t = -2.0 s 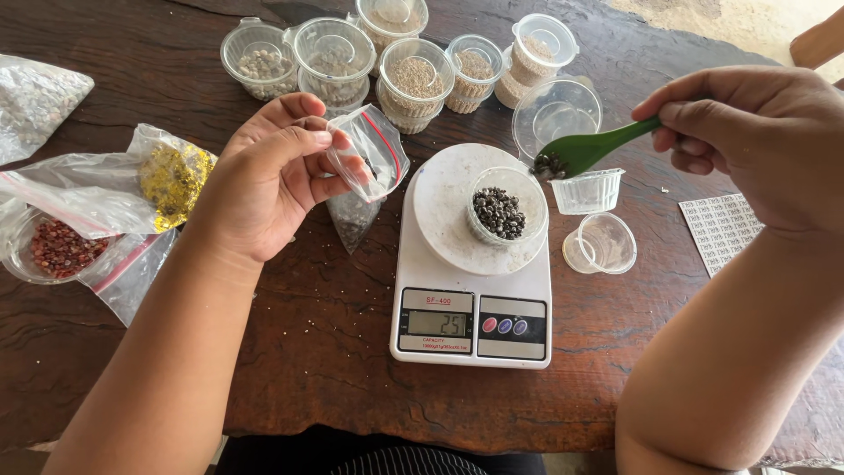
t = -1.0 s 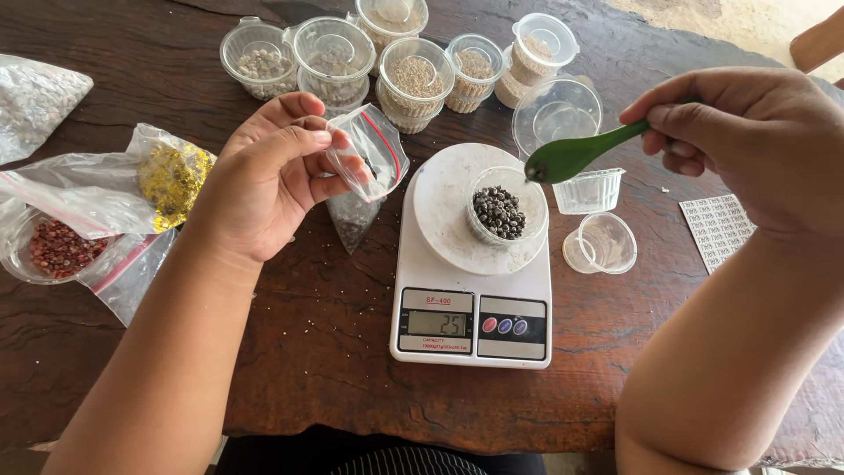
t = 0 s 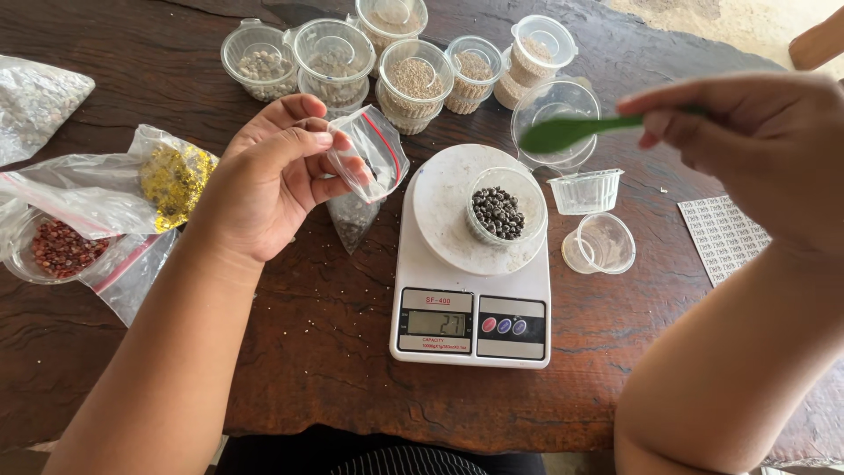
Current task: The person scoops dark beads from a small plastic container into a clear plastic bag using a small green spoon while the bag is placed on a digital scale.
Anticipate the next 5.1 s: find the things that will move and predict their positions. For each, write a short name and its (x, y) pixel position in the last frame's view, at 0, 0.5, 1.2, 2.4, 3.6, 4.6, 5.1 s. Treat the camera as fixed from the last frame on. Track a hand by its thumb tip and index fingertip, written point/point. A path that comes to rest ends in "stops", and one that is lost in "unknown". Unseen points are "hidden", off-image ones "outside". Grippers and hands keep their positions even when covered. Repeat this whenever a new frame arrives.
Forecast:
small green spoon: (587, 127) (399, 159) (403, 187) (583, 143) (603, 130) (397, 201) (408, 172)
small clear zip bag of dark beads: (361, 175) (361, 187) (362, 197) (362, 181) (360, 180) (360, 201) (368, 189)
left hand: (322, 139)/(317, 116) (337, 146)/(328, 121) (339, 146)/(335, 122) (322, 142)/(321, 117) (321, 141)/(320, 115) (347, 154)/(343, 123) (337, 145)/(330, 121)
right hand: (653, 113)/(630, 101) (426, 156)/(407, 146) (426, 172)/(403, 183) (646, 115)/(620, 113) (664, 130)/(647, 111) (410, 194)/(391, 205) (450, 153)/(421, 161)

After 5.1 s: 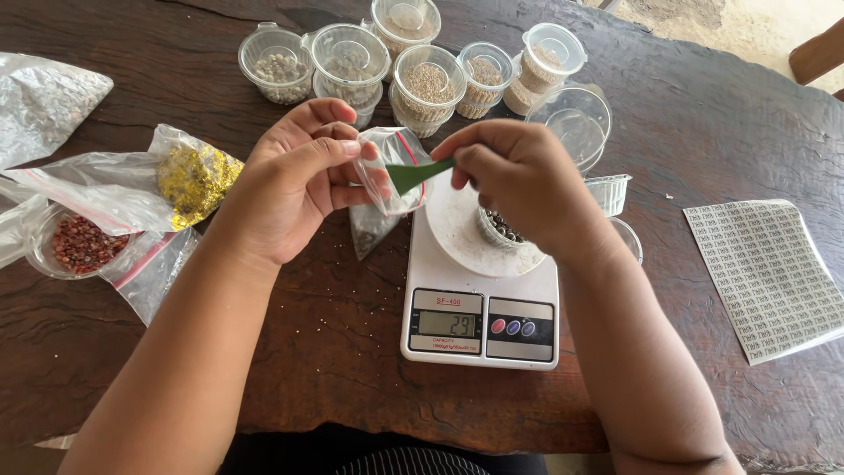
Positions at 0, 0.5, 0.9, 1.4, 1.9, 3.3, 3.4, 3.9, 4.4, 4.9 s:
small green spoon: (422, 173) (461, 136) (529, 149) (574, 148) (574, 193) stops
left hand: (355, 146)/(349, 122) (352, 143)/(343, 121) (350, 144)/(347, 121) (357, 149)/(353, 125) (362, 155)/(361, 131) (368, 164)/(369, 141) stops
right hand: (464, 155)/(435, 162) (527, 125)/(493, 127) (592, 125)/(561, 128) (641, 135)/(608, 138) (630, 206)/(610, 199) (634, 216)/(615, 202) stops

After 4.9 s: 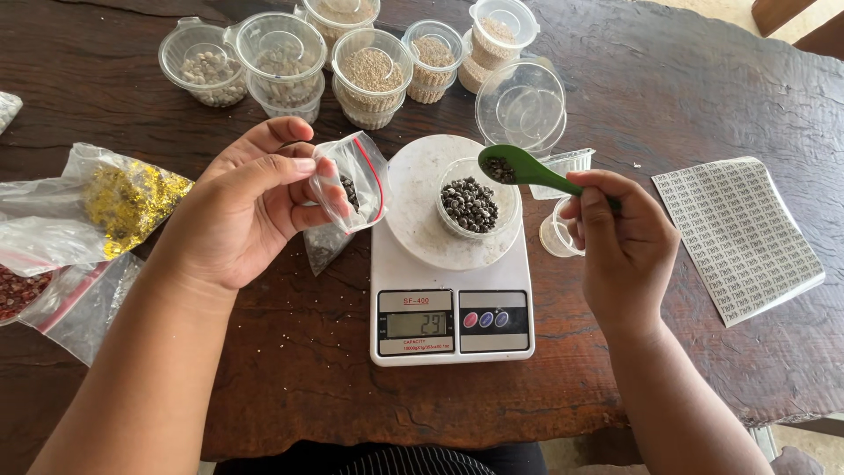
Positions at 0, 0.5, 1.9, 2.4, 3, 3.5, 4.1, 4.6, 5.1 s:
small green spoon: (534, 173) (534, 173) (522, 170) (410, 191) (392, 187) (380, 185) (414, 155) (521, 168) (538, 175)
small clear zip bag of dark beads: (342, 199) (342, 198) (340, 199) (335, 204) (336, 216) (336, 207) (330, 196) stops
left hand: (309, 163)/(305, 139) (307, 163)/(304, 138) (307, 163)/(303, 138) (316, 168)/(312, 142) (329, 173)/(328, 148) (317, 164)/(311, 136) (301, 156)/(295, 131) (290, 148)/(283, 128) (290, 149)/(287, 127)
right hand: (594, 191)/(571, 182) (595, 191)/(573, 183) (590, 199)/(566, 194) (488, 206)/(452, 205) (376, 201)/(372, 210) (420, 165)/(393, 172) (477, 150)/(449, 150) (576, 180)/(556, 171) (597, 189)/(574, 183)

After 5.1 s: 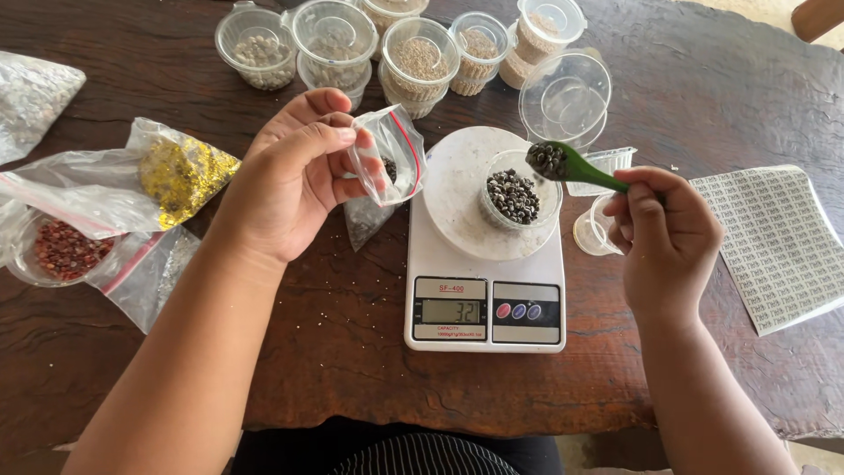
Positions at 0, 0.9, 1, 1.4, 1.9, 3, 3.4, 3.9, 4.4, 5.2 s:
small green spoon: (582, 170) (584, 172) (584, 172) (586, 170) (587, 167) (589, 160) (588, 158) (563, 155) (399, 165) (410, 182)
left hand: (347, 131)/(344, 110) (345, 132)/(342, 112) (345, 131)/(342, 112) (344, 132)/(341, 111) (344, 131)/(341, 110) (344, 131)/(341, 111) (342, 131)/(340, 109) (350, 135)/(347, 114) (351, 141)/(349, 114) (363, 147)/(358, 120)
right hand: (642, 187)/(618, 180) (645, 192)/(624, 184) (645, 192)/(624, 184) (647, 193)/(628, 185) (647, 193)/(628, 183) (646, 194)/(635, 186) (639, 195)/(631, 184) (612, 192)/(609, 180) (436, 160)/(421, 160) (429, 170)/(408, 184)

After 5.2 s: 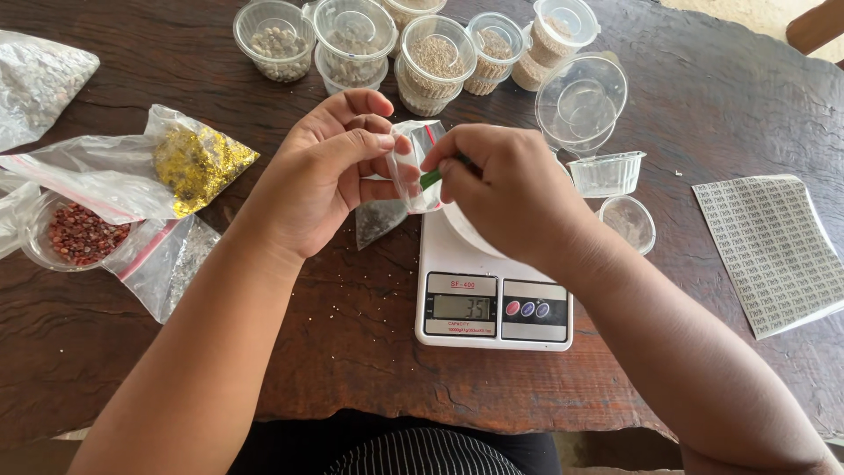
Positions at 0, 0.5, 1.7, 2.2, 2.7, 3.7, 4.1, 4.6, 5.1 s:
small green spoon: (431, 178) (444, 153) (600, 164) (605, 165) stops
small clear zip bag of dark beads: (401, 183) (397, 176) (396, 166) stops
left hand: (388, 141)/(383, 114) (377, 131)/(372, 108) (363, 122)/(361, 101) stops
right hand: (451, 166)/(428, 179) (496, 130)/(465, 138) (660, 181)/(640, 173) (660, 185)/(644, 174) stops

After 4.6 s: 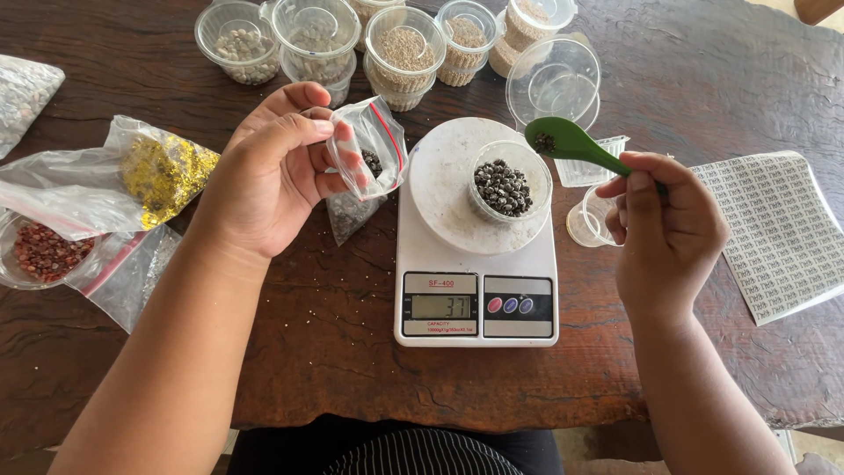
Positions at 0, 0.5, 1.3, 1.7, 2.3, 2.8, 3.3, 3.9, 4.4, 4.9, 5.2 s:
small green spoon: (582, 146) (581, 147) (573, 146) (571, 144) (387, 157) (389, 172) (402, 139) (549, 149) (577, 153) stops
small clear zip bag of dark beads: (360, 166) (360, 167) (360, 167) (360, 166) (355, 176) (355, 189) (346, 162) (349, 160) stops
left hand: (322, 126)/(322, 104) (322, 126)/(322, 102) (321, 126)/(321, 103) (321, 125)/(321, 103) (328, 128)/(326, 105) (339, 136)/(337, 107) (309, 115)/(301, 88) (315, 119)/(307, 95) stops
right hand: (642, 174)/(624, 163) (640, 176)/(624, 165) (624, 175)/(614, 167) (617, 177)/(608, 167) (432, 149)/(407, 145) (407, 164)/(385, 175) (461, 122)/(427, 128) (618, 157)/(591, 151) (637, 175)/(617, 164) stops

